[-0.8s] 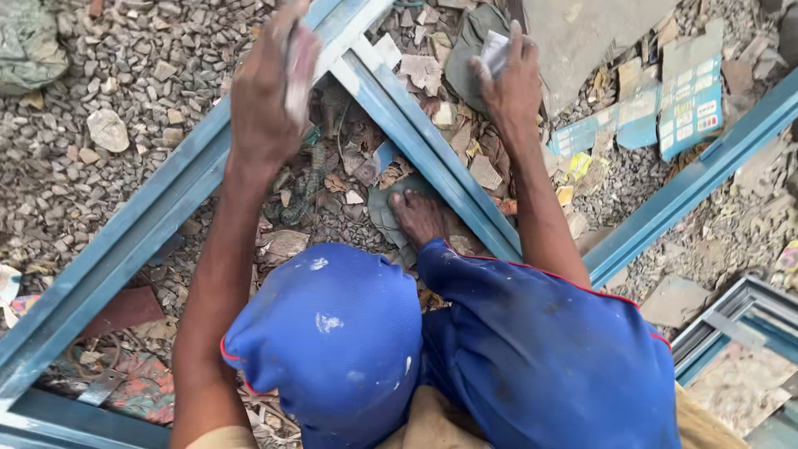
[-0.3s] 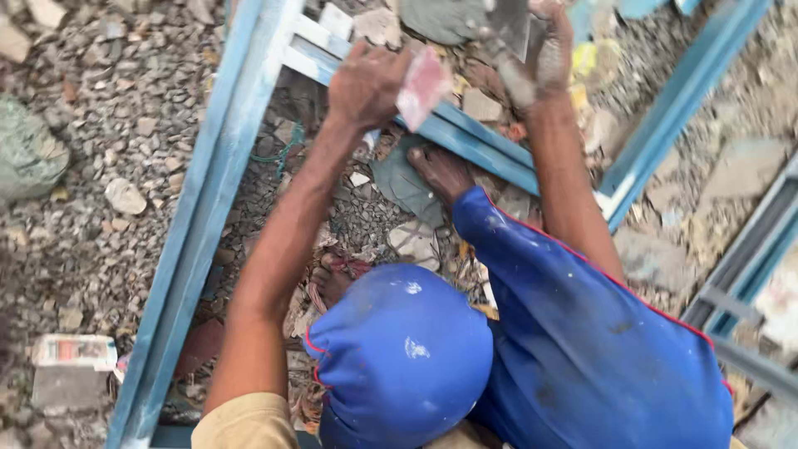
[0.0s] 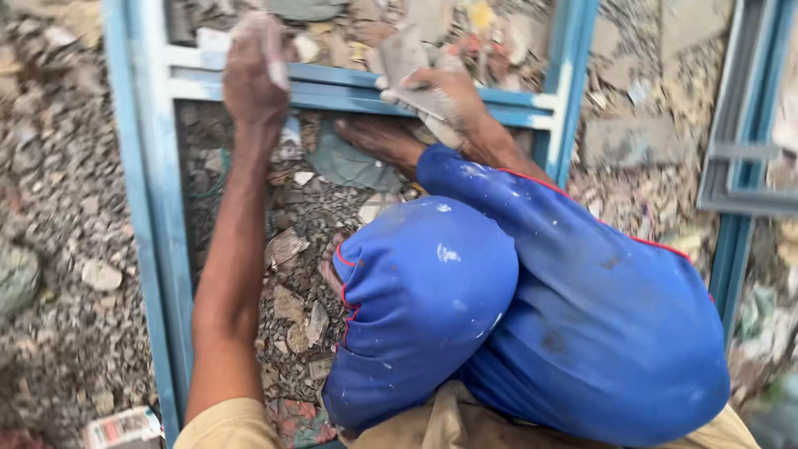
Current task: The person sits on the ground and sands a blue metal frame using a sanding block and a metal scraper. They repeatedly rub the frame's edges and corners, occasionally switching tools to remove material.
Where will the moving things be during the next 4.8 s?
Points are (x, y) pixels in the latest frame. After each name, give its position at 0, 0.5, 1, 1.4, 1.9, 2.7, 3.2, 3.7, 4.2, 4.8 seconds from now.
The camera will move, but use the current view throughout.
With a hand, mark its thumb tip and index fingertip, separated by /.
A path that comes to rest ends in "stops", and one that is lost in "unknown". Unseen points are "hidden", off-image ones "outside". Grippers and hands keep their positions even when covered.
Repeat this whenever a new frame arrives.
pink and white sandpaper piece: (274, 52) (235, 60) (387, 195) (452, 178) stops
flat metal scraper: (407, 69) (518, 217) (522, 195) (584, 141) (503, 165) (563, 174) (493, 183) (378, 122) (434, 127) (448, 139)
left hand: (278, 42)/(263, 21) (238, 44)/(240, 47) (338, 186)/(341, 157) (418, 236)/(406, 209) (501, 235)/(484, 170) (405, 175)/(370, 111) (506, 188)/(501, 181) (388, 135)/(393, 126) (438, 133)/(453, 128) (441, 135)/(460, 136)
right hand: (407, 76)/(393, 52) (514, 224)/(499, 203) (524, 206)/(506, 192) (589, 136)/(582, 133) (511, 169)/(498, 167) (555, 183)/(544, 183) (506, 191)/(480, 184) (498, 215)/(548, 190) (497, 214)/(539, 192) (497, 212)/(536, 189)

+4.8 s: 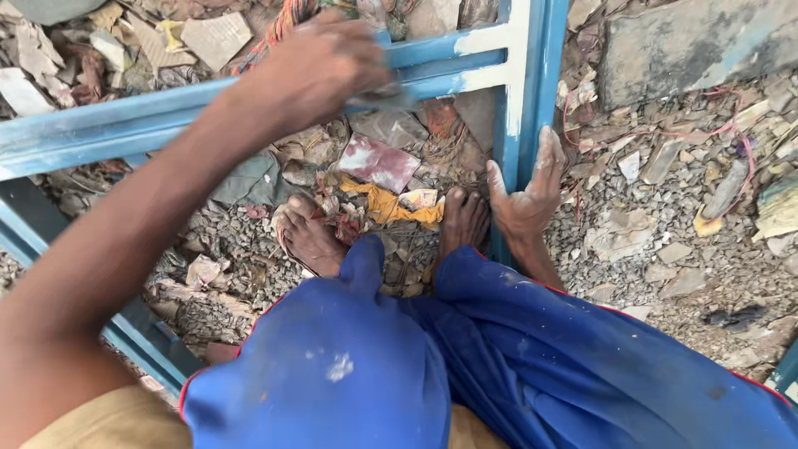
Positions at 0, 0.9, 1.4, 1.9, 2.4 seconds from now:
flat metal scraper: (378, 90) (443, 52) (457, 49) (431, 63) (385, 74)
left hand: (367, 86)/(396, 81) (441, 63)/(438, 52) (454, 71)/(457, 59) (439, 72)/(443, 54) (386, 70)/(412, 71)

